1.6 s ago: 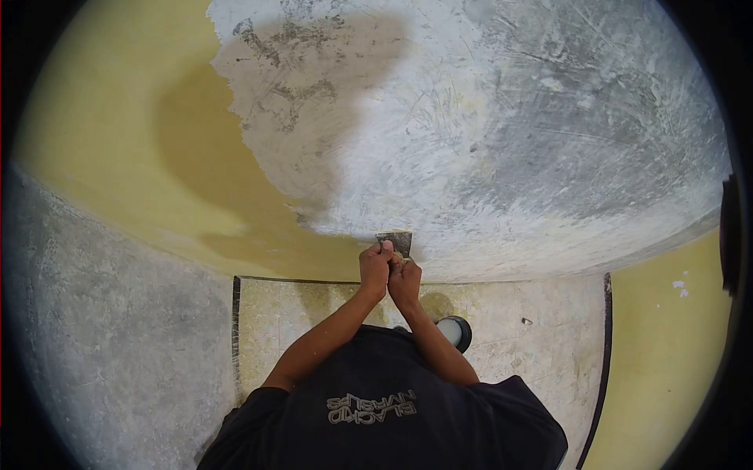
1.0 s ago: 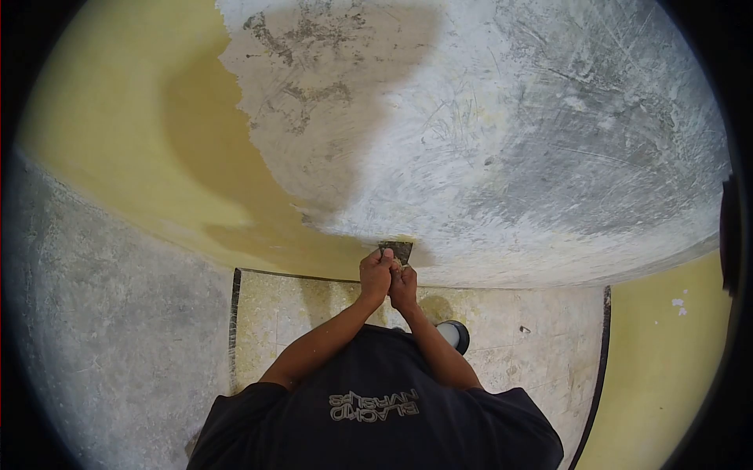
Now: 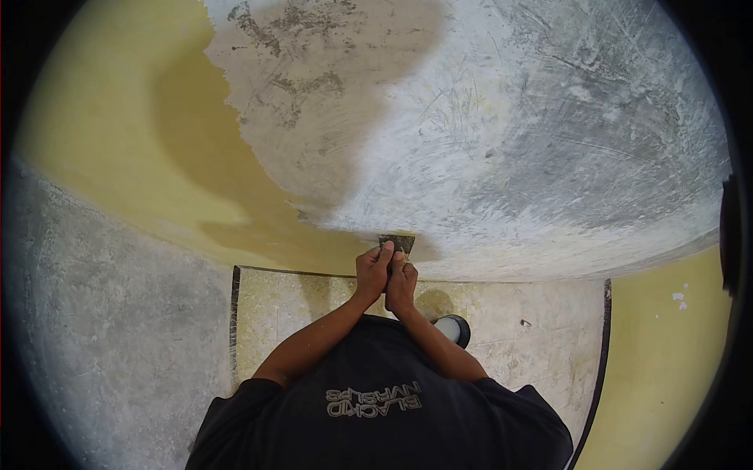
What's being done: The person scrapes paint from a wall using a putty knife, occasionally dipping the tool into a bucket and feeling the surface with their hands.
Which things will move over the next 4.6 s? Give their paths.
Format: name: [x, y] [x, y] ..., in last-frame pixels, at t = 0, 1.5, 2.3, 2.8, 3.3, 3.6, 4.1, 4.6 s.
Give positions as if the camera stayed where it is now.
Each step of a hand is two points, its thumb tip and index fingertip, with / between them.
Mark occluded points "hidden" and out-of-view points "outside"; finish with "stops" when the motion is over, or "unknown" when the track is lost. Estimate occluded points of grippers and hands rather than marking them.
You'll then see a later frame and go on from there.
metal putty knife with wooden handle: [394, 255] [395, 253] [390, 249] [382, 249] [381, 249] [383, 248] [410, 252] [409, 251]
left hand: [389, 243]/[389, 265] [393, 242]/[394, 260] [385, 239]/[389, 256] [373, 238]/[379, 252] [373, 236]/[379, 249] [376, 233]/[382, 247] [405, 241]/[408, 258] [402, 239]/[405, 254]
right hand: [398, 253]/[386, 273] [397, 255]/[386, 264] [392, 248]/[381, 263] [381, 247]/[372, 260] [383, 246]/[367, 260] [384, 245]/[374, 259] [417, 249]/[401, 258] [412, 249]/[397, 260]

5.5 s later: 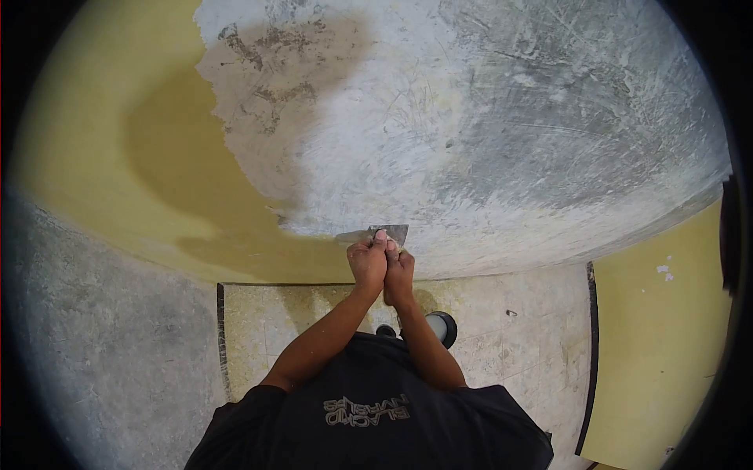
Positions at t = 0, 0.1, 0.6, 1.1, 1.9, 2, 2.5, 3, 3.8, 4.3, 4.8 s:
metal putty knife with wooden handle: [389, 246] [386, 245] [387, 245] [390, 244] [388, 271] [383, 269] [407, 257] [405, 258] [390, 271] [382, 275] [381, 257]
left hand: [381, 229]/[387, 246] [381, 232]/[384, 249] [380, 232]/[385, 247] [384, 235]/[387, 250] [373, 257]/[378, 263] [369, 256]/[370, 258] [389, 266]/[394, 264] [369, 263]/[368, 254] [381, 260]/[396, 262] [379, 259]/[386, 267] [375, 245]/[374, 261]
right hand: [390, 241]/[377, 254] [387, 241]/[373, 253] [386, 242]/[377, 254] [391, 240]/[384, 254] [396, 290]/[398, 289] [398, 304]/[397, 290] [402, 268]/[409, 261] [407, 265]/[407, 262] [416, 288]/[409, 274] [381, 272]/[378, 271] [381, 257]/[373, 268]

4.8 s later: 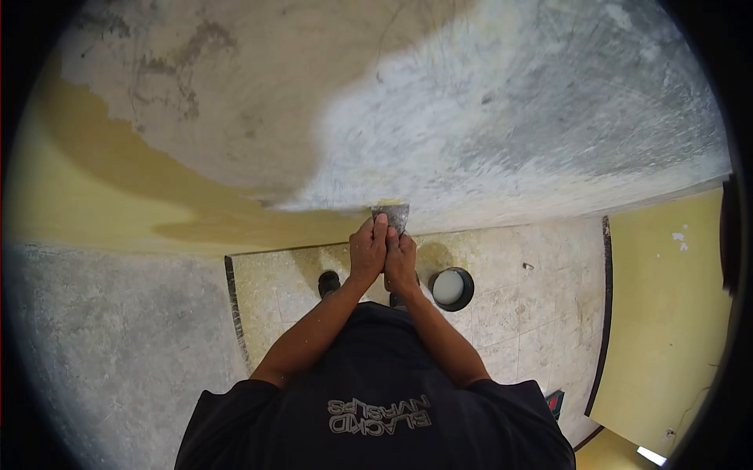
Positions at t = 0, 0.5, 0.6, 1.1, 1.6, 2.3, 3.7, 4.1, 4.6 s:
left hand: [382, 217]/[383, 234] [385, 218]/[382, 227] [383, 216]/[386, 232] [383, 212]/[385, 232] [380, 215]/[384, 232] [380, 214]/[382, 227] [380, 212]/[373, 222] [386, 212]/[383, 222] [379, 212]/[372, 226]
right hand: [391, 228]/[382, 240] [391, 228]/[382, 236] [391, 229]/[386, 239] [389, 228]/[378, 239] [389, 220]/[381, 235] [389, 219]/[383, 237] [356, 228]/[365, 214] [395, 216]/[378, 225] [386, 216]/[372, 229]

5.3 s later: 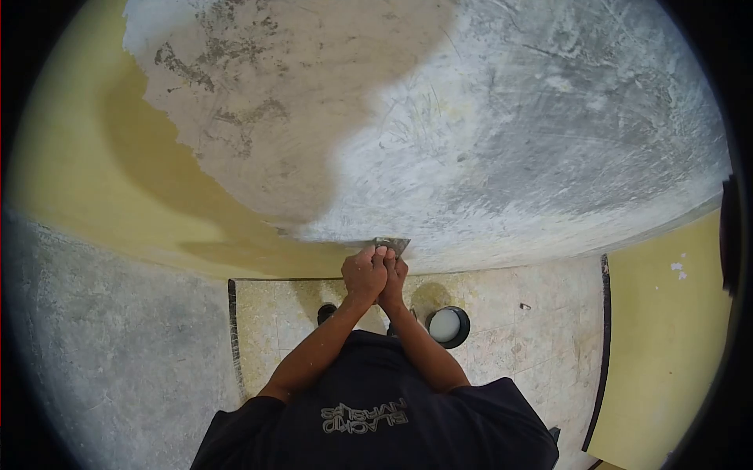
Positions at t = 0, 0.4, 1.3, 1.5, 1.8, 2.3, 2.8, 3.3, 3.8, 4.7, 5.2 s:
right hand: [391, 249]/[376, 263] [386, 250]/[370, 260] [360, 258]/[358, 258] [349, 257]/[350, 252] [367, 253]/[359, 244] [388, 251]/[372, 261] [398, 251]/[390, 260] [397, 250]/[392, 258] [397, 247]/[393, 255] [400, 247]/[387, 261] [390, 277]/[392, 274]

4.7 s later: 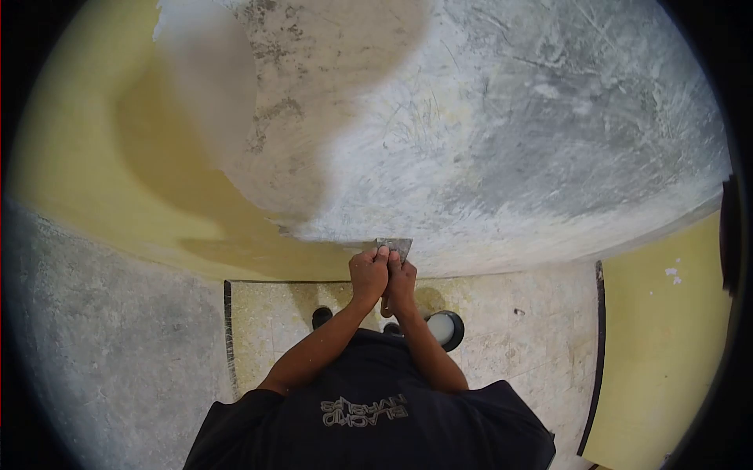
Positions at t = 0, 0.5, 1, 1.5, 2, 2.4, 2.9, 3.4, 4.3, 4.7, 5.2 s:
metal putty knife with wooden handle: [392, 258] [387, 268] [428, 282] [417, 260] [416, 254] [414, 255] [415, 261] [413, 260] [412, 257] [403, 255] [419, 277]
left hand: [384, 247]/[384, 261] [376, 255]/[381, 264] [406, 265]/[403, 256] [394, 265]/[396, 259] [401, 249]/[411, 255] [397, 250]/[408, 257] [401, 250]/[408, 260] [403, 253]/[404, 262] [400, 253]/[401, 259] [388, 246]/[396, 253] [398, 262]/[399, 261]
right hand: [397, 248]/[385, 261] [387, 277]/[388, 274] [429, 299]/[428, 291] [413, 261]/[421, 264] [414, 258]/[426, 255] [408, 256]/[417, 255] [410, 259]/[414, 261] [406, 258]/[414, 266] [406, 258]/[415, 264] [399, 256]/[411, 258] [416, 281]/[417, 280]

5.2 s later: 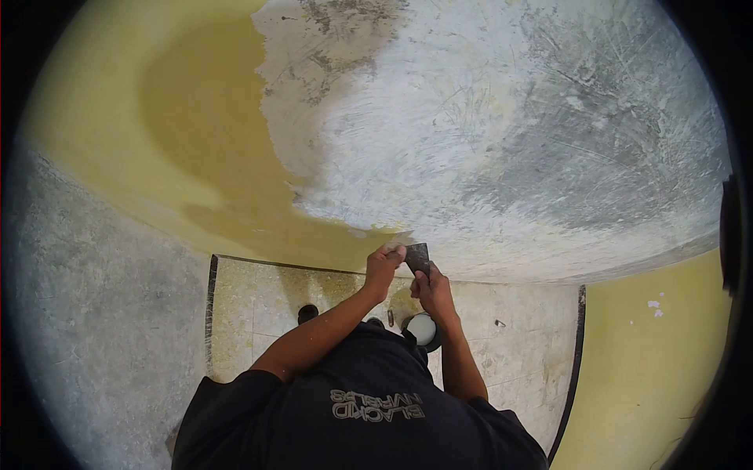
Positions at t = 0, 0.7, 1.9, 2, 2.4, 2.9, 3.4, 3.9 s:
metal putty knife with wooden handle: [420, 267] [417, 248] [390, 265] [383, 267] [399, 297] [435, 293] [448, 325] [627, 39]
left hand: [402, 250]/[402, 249] [358, 248]/[354, 237] [405, 204]/[398, 172] [420, 206]/[432, 175] [535, 69]/outside [469, 169]/[561, 115] unknown
right hand: [418, 270]/[418, 269] [408, 246]/[420, 247] [388, 265]/[388, 274] [382, 269]/[382, 276] [399, 295]/[395, 302] [428, 294]/[431, 293] [436, 323]/[444, 316] [631, 0]/[618, 53]

